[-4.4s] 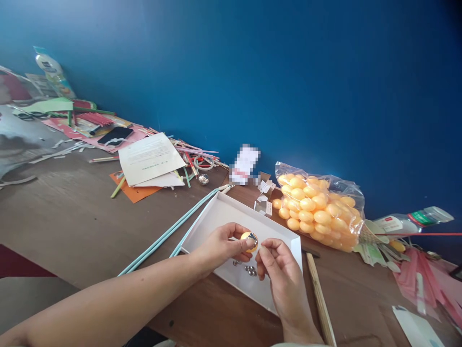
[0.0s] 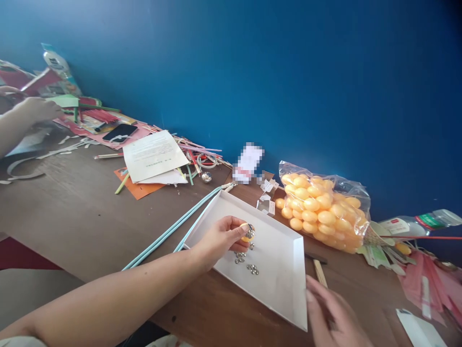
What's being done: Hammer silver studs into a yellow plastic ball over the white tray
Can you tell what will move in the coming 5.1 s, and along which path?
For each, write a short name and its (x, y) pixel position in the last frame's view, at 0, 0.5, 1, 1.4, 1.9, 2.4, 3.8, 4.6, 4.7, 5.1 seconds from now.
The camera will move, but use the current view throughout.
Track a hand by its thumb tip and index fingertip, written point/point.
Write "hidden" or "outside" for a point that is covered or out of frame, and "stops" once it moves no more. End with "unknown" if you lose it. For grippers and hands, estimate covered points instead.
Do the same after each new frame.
silver stud: hidden (251, 267) (256, 249) (255, 239) (259, 242) (258, 241) (252, 247) (255, 245) stops
left hand: (249, 224)/(246, 229) (250, 224)/(246, 228) (250, 224)/(246, 228) (251, 224)/(247, 228) (252, 225)/(247, 229) (254, 226)/(248, 231) (255, 228)/(251, 231) (257, 231)/(255, 233) stops
right hand: (298, 293)/(295, 278) (258, 267)/(256, 266) (262, 256)/(258, 256) (259, 245)/(255, 241) (266, 246)/(260, 243) (262, 247)/(260, 244) (256, 251)/(255, 251) (258, 244)/(257, 248) stops

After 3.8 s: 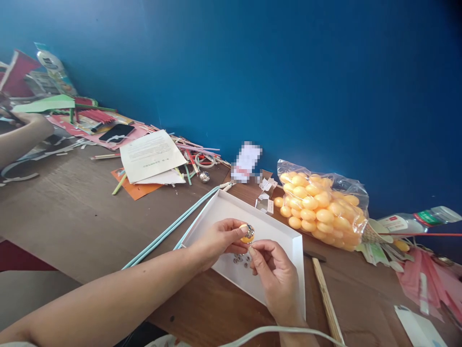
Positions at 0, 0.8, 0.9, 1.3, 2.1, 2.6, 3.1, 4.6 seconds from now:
left hand: (252, 227)/(249, 230) (255, 230)/(253, 232) (254, 230)/(253, 231) (254, 231)/(254, 231) (254, 232)/(254, 232) (257, 234)/(255, 231) (256, 236)/(255, 232) (259, 235)/(258, 234)
right hand: (253, 250)/(252, 250) (255, 243)/(255, 246) (255, 243)/(255, 247) (256, 244)/(257, 248) (257, 245)/(257, 250) (257, 246)/(258, 250) (256, 246)/(259, 247) (258, 243)/(262, 247)

